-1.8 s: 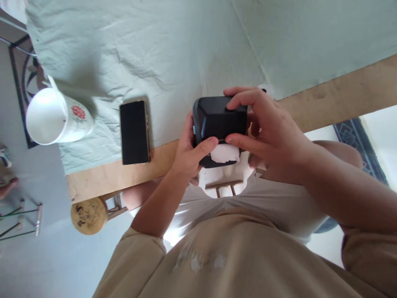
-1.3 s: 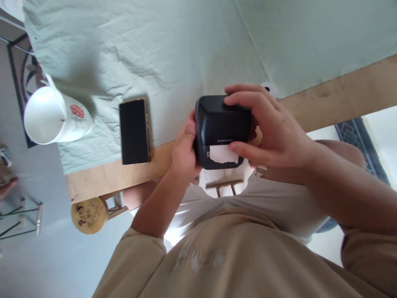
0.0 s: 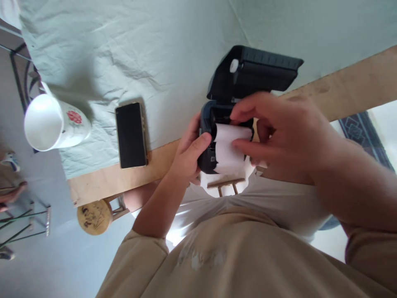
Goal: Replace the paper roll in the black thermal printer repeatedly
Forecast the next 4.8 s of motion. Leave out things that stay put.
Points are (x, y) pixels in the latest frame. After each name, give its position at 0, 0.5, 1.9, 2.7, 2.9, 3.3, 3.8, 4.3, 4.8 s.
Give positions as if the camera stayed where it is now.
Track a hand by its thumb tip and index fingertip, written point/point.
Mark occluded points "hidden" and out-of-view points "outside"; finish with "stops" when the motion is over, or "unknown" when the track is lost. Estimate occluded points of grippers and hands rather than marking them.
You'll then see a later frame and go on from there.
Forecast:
black thermal printer: (226, 134) (221, 132) stops
paper roll with wide black core: (233, 142) (333, 32) hidden (289, 60) stops
paper roll with narrow core: hidden hidden (259, 90) (259, 85) (278, 74) (278, 77) (279, 70) (289, 69) (286, 70)
left hand: (209, 127)/(211, 114) (202, 126)/(206, 112) (193, 123)/(201, 112) (193, 123)/(202, 112) (194, 124)/(201, 113) (193, 124)/(200, 113) (196, 124)/(201, 111) stops
right hand: (238, 145)/(234, 122) (317, 48)/(313, 49) (264, 92)/(258, 70) (253, 102)/(249, 70) (275, 74)/(281, 42) (262, 84)/(279, 52) (277, 72)/(280, 39) (273, 75)/(284, 40) (275, 83)/(294, 16)

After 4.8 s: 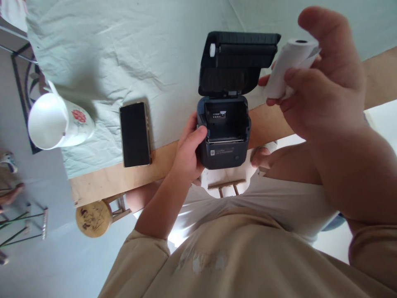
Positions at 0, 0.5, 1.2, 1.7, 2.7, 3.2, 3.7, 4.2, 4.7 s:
paper roll with narrow core: (290, 69) (272, 88) (245, 116) (243, 115) (226, 133) (226, 135) (229, 153) (230, 155) (227, 153)
left hand: (203, 122)/(207, 111) (214, 129)/(210, 110) (222, 133)/(212, 110) (221, 131)/(212, 111) (224, 143)/(202, 105) (223, 145)/(201, 108) unknown

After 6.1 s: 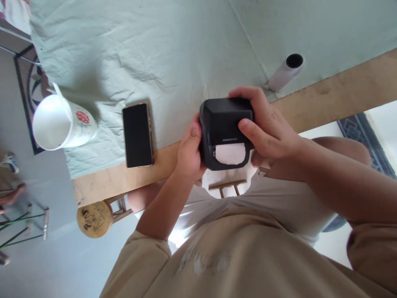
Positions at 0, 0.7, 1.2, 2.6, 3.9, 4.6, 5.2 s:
paper roll with wide black core: (286, 72) (286, 72) (286, 72) hidden (279, 78) (302, 62) (296, 56)
paper roll with narrow core: (230, 153) (226, 155) (232, 134) (292, 83) (251, 106) stops
left hand: (195, 119)/(209, 118) (196, 116)/(208, 120) (207, 122)/(217, 113) (199, 116)/(209, 116) (195, 115)/(207, 118) (194, 117)/(205, 118) (205, 120)/(211, 115)
right hand: (238, 125)/(230, 96) (233, 152)/(229, 100) (277, 99)/(293, 75) (280, 77)/(262, 81) (264, 100)/(275, 57) (294, 58)/(302, 39) (290, 58)/(302, 43)

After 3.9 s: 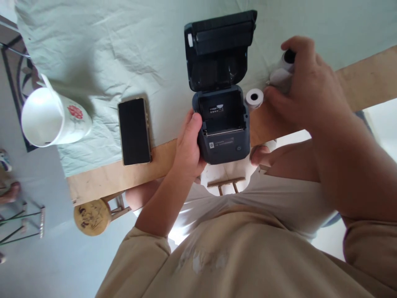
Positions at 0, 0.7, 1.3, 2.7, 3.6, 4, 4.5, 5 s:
black thermal printer: (222, 122) (221, 123) (225, 126) (228, 128) stops
paper roll with wide black core: (282, 72) (307, 54) (303, 46) (255, 105) (243, 113) (242, 114) (240, 118) (239, 117)
left hand: (195, 110)/(206, 113) (193, 112)/(205, 113) (206, 115)/(212, 110) (209, 114)/(214, 109) (211, 116)/(216, 110) (213, 115)/(216, 107) (213, 117)/(218, 110) (214, 118)/(214, 108)
right hand: (266, 96)/(279, 50) (299, 49)/(308, 29) (298, 47)/(309, 32) (246, 126)/(268, 107) (243, 131)/(255, 114) (245, 132)/(254, 115) (244, 127)/(251, 117) (245, 127)/(250, 115)

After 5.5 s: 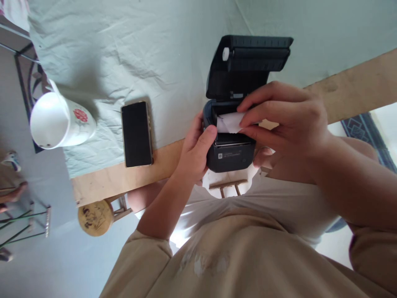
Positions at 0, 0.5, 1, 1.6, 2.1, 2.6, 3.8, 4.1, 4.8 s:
paper roll with wide black core: (231, 123) (233, 126) (233, 130) (233, 134) (237, 154) (235, 153) (237, 134) stops
left hand: (213, 120)/(216, 112) (214, 120)/(216, 112) (213, 121)/(216, 114) (235, 141)/(209, 101) (233, 142)/(207, 103) (215, 129)/(212, 107) (205, 118)/(215, 119) (205, 122)/(212, 121) (209, 121)/(216, 121)
right hand: (245, 129)/(246, 128) (247, 134)/(252, 133) (244, 142)/(250, 140) (276, 111)/(280, 75) (238, 139)/(237, 104) (232, 143)/(232, 104) (267, 111)/(273, 101) (268, 109)/(275, 86) (244, 123)/(241, 118)

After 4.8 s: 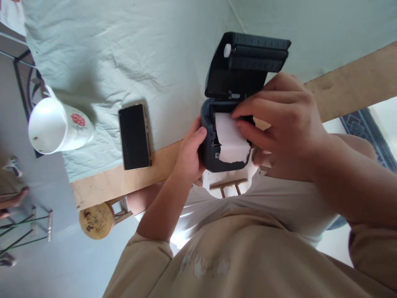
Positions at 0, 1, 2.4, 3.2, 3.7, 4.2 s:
black thermal printer: (227, 132) (227, 133) (223, 129) stops
paper roll with wide black core: (231, 132) (234, 134) (304, 51) (290, 56) stops
paper roll with narrow core: (261, 118) (261, 118) (261, 118) (261, 118) (262, 109) (273, 96)
left hand: (205, 123)/(212, 122) (207, 123)/(213, 122) (212, 123)/(212, 114) (197, 122)/(203, 114) stops
right hand: (239, 123)/(236, 118) (234, 129)/(230, 119) (284, 77)/(286, 52) (264, 85)/(253, 78) (247, 120)/(245, 96) (257, 91)/(265, 86)

